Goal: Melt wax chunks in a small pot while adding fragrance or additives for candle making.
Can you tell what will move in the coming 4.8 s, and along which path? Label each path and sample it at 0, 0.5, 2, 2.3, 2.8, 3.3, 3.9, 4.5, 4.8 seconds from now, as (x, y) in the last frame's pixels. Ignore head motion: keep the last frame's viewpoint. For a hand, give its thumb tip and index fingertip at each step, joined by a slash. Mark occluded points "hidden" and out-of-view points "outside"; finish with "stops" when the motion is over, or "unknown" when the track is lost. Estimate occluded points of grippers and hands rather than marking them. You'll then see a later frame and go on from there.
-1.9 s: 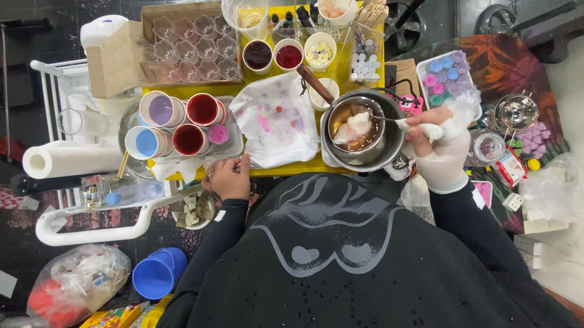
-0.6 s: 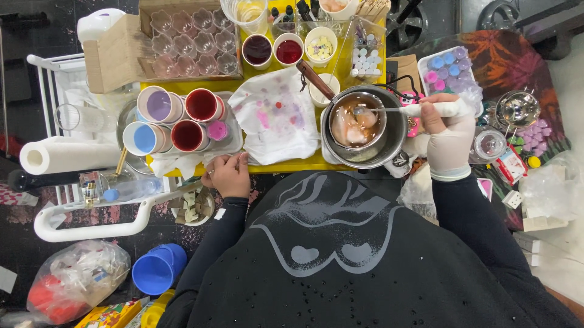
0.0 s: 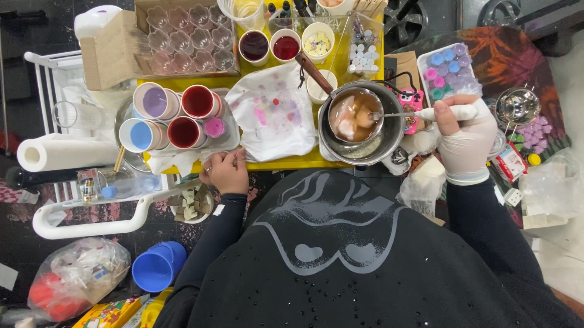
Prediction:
metal spoon with white-wrapped handle: (420, 114) (405, 127) (410, 142) (423, 130) (403, 126) (418, 120) (399, 126) (415, 117) (401, 126)
left hand: (245, 151)/(239, 152) (245, 154)/(238, 148) (316, 65)/(308, 51) (314, 64)/(307, 51) (314, 63)/(306, 50) (314, 64)/(307, 51) (315, 64)/(306, 49) stops
right hand: (438, 105)/(444, 105) (415, 143)/(420, 131) (424, 164)/(425, 157) (445, 149)/(449, 148) (430, 118)/(423, 123) (455, 108)/(448, 113) (425, 108)/(422, 120) (452, 93)/(446, 111) (428, 121)/(426, 123)

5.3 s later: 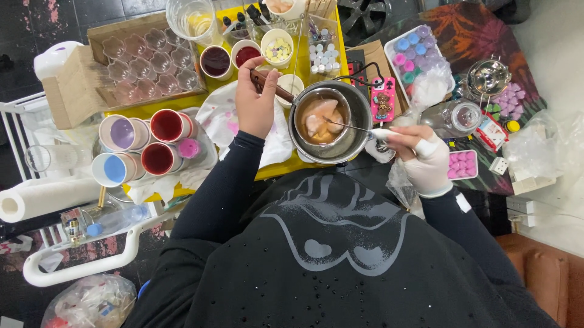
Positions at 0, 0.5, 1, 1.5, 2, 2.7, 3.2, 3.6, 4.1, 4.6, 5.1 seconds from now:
metal spoon with white-wrapped handle: (372, 132) (387, 125) (369, 119) (355, 123) (353, 136) (320, 131) (343, 142) (320, 126) (343, 133) (327, 124) (346, 131)
left hand: (275, 74)/(264, 61) (277, 75)/(265, 62) (278, 83)/(257, 59) (278, 88)/(256, 63) (272, 104)/(254, 88) (267, 120)/(251, 114) stops
right hand: (392, 144)/(391, 137) (411, 137)/(421, 129) (381, 133)/(390, 122) (357, 138)/(360, 125) (356, 145)/(362, 134) (333, 142)/(321, 133) (343, 153)/(350, 141) (327, 138)/(320, 129) (344, 140)/(350, 129) (334, 135)/(330, 127) (355, 136)/(359, 127)

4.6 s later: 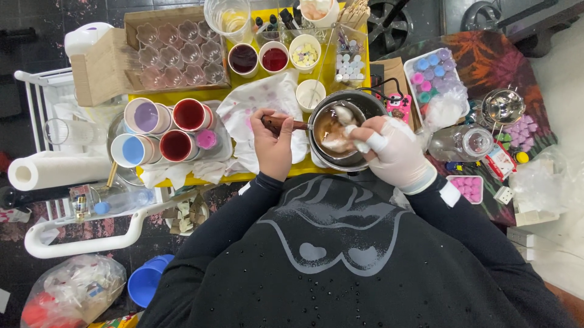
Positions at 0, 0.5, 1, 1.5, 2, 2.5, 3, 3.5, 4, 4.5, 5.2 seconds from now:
metal spoon with white-wrapped handle: (350, 131) (368, 140) (383, 136) (378, 126) (372, 157) (353, 127) (366, 148) (346, 135) (371, 140) (343, 153) (363, 147)
left hand: (290, 121)/(274, 113) (293, 121)/(277, 111) (295, 119)/(278, 108) (296, 116)/(278, 104) stops
right hand: (356, 143)/(353, 135) (376, 146)/(382, 137) (387, 151)/(396, 138) (380, 143)/(385, 131) (377, 172)/(377, 159) (362, 135)/(354, 127) (365, 162)/(368, 150) (350, 146)/(345, 138) (373, 145)/(379, 139) (347, 164)/(342, 157) (362, 154)/(367, 146)

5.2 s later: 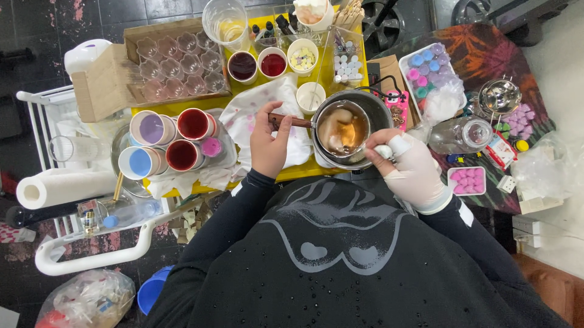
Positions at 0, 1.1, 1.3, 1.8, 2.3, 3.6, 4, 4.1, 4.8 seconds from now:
metal spoon with white-wrapped handle: (368, 146) (350, 152) (341, 145) (378, 133) (379, 133) (369, 156) (383, 140) (375, 137) (367, 146)
right hand: (367, 153)/(371, 145) (349, 166)/(349, 156) (346, 156)/(338, 148) (378, 135)/(382, 130) (380, 148)/(388, 140) (368, 166)/(373, 159) (387, 153)/(394, 145) (376, 153)/(382, 145) (370, 154)/(375, 145)

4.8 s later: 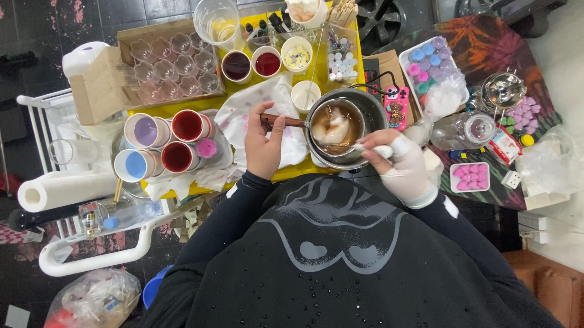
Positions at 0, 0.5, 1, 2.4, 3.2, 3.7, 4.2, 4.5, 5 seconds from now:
metal spoon with white-wrapped handle: (360, 147) (347, 132) (364, 136) (325, 125) (321, 133) (359, 120) (319, 137) (341, 110) (333, 138)
right hand: (364, 154)/(369, 146) (353, 139)/(349, 132) (365, 142)/(367, 137) (322, 130)/(319, 121) (326, 142)/(316, 137) (357, 121)/(361, 116) (320, 144)/(312, 136) (339, 111)/(342, 102) (323, 160)/(323, 149)

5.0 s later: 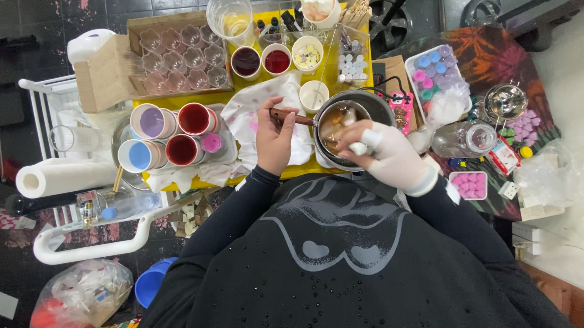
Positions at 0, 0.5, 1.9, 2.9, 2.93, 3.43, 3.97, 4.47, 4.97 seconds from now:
metal spoon with white-wrapped handle: (353, 136) (376, 126) (354, 126) (359, 128) (360, 129) (348, 130) (363, 138) (363, 116) (355, 138)
right hand: (341, 158)/(342, 146) (377, 128)/(381, 120) (352, 137)/(351, 126) (358, 133)/(359, 125) (360, 133)/(362, 125) (349, 147)/(346, 134) (361, 142)/(364, 133) (361, 126)/(365, 118) (356, 144)/(358, 134)

